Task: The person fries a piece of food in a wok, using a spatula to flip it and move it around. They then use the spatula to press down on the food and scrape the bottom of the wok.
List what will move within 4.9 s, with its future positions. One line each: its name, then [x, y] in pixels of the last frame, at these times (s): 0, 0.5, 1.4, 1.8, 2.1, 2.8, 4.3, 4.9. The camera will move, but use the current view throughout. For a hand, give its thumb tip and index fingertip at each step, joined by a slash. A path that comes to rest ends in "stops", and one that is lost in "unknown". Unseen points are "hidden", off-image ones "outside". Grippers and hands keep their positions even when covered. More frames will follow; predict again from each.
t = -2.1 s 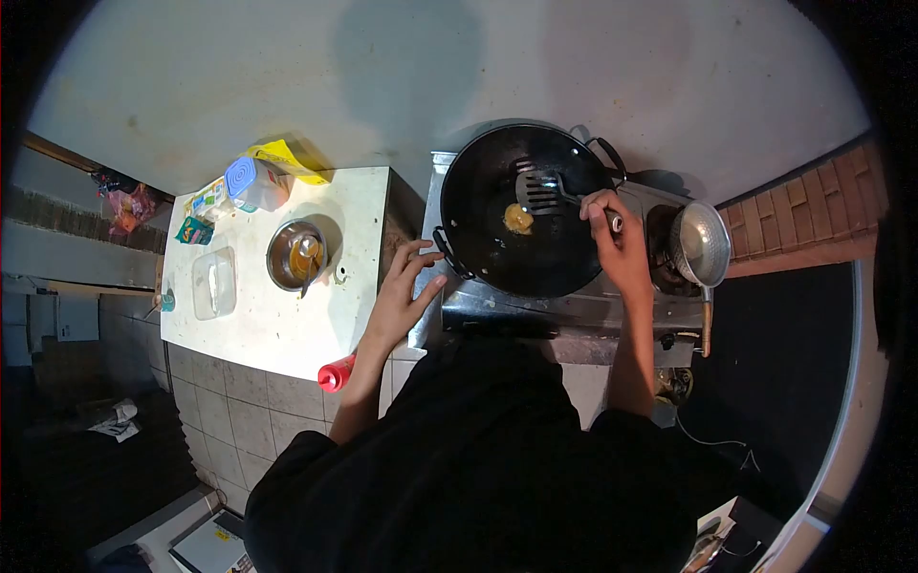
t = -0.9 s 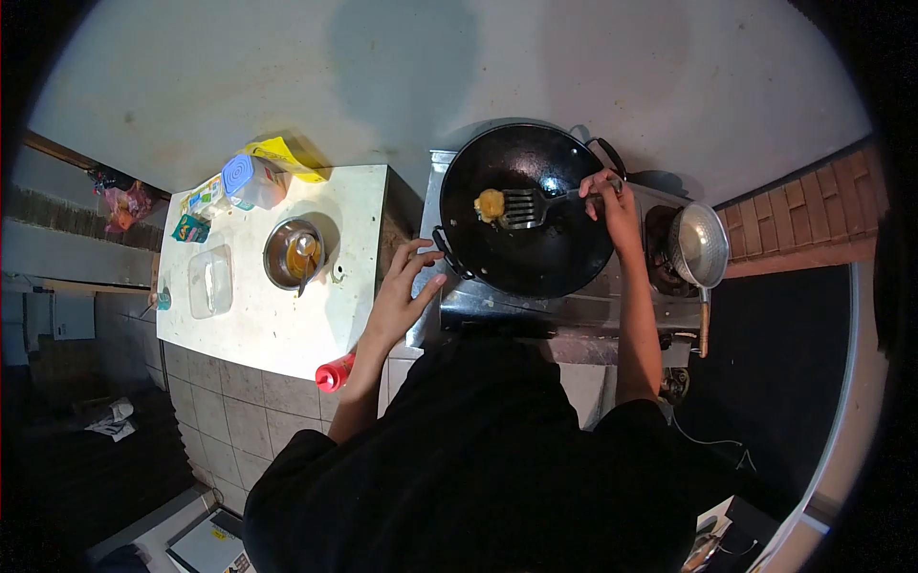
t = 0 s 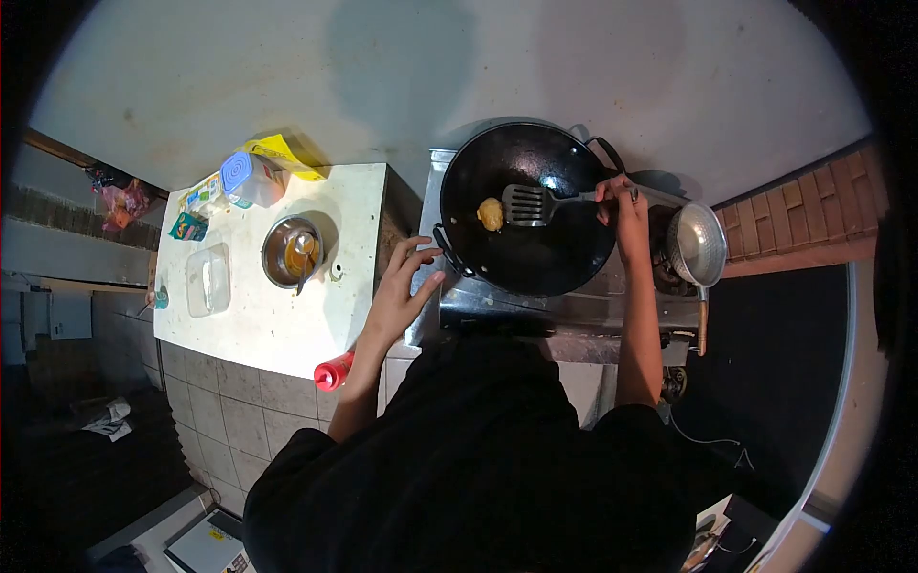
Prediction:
slotted metal spatula: [554, 202] [548, 204] [579, 195] [591, 222] [590, 222] [589, 219] [549, 209] [551, 207]
golden piece of fried food: [491, 213] [483, 227] [519, 218] [519, 218] [519, 218] [534, 211] [508, 218] [513, 216]
left hand: [441, 276]/[441, 255] [443, 277]/[440, 255] [443, 276]/[440, 253] [443, 273]/[438, 249] [440, 272]/[435, 249] [440, 271]/[437, 249] [427, 279]/[422, 259] [423, 277]/[420, 257]
right hand: [619, 179]/[613, 195] [614, 182]/[609, 202] [627, 199]/[616, 212] [634, 226]/[620, 238] [624, 227]/[614, 236] [605, 228]/[603, 236] [566, 233]/[566, 237] [571, 222]/[570, 230]

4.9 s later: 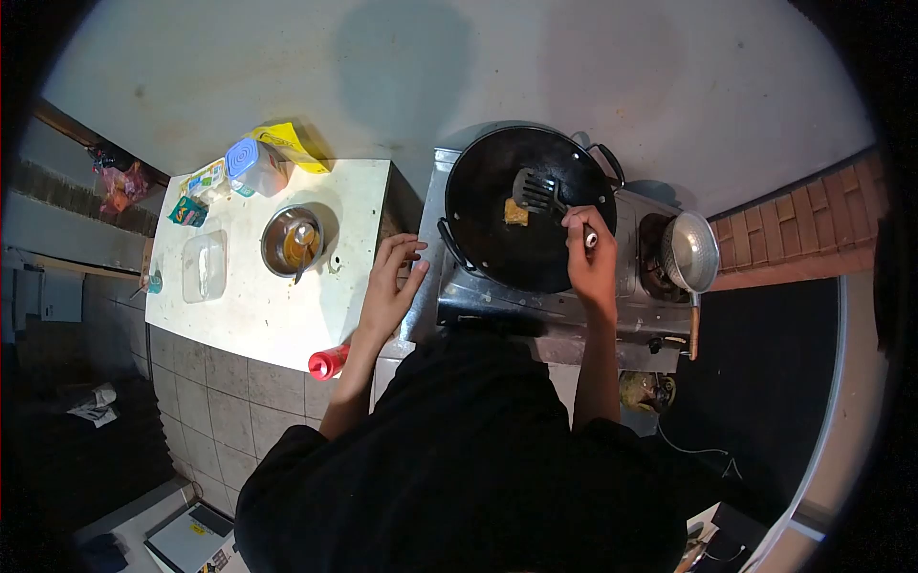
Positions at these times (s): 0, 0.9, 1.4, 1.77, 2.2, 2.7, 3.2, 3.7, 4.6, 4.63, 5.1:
slotted metal spatula: [555, 203] [577, 210] [583, 205] [576, 205] [579, 206] [568, 205] [570, 216] [572, 219] [551, 173] [550, 171] [532, 169]
left hand: [427, 266]/[425, 247] [433, 259]/[433, 245] [437, 257]/[435, 241] [438, 254]/[437, 238] [438, 252]/[438, 237] [445, 248]/[444, 233] [442, 247]/[441, 230] [441, 248]/[441, 232] [435, 247]/[435, 235] [435, 247]/[435, 234] [430, 241]/[430, 228]
right hand: [573, 219]/[572, 226] [604, 217]/[597, 226] [605, 219]/[597, 226] [599, 221]/[594, 225] [592, 221]/[589, 225] [610, 190]/[604, 206] [622, 198]/[617, 213] [625, 202]/[616, 219] [599, 156]/[588, 158] [595, 152]/[585, 155] [551, 120]/[547, 132]

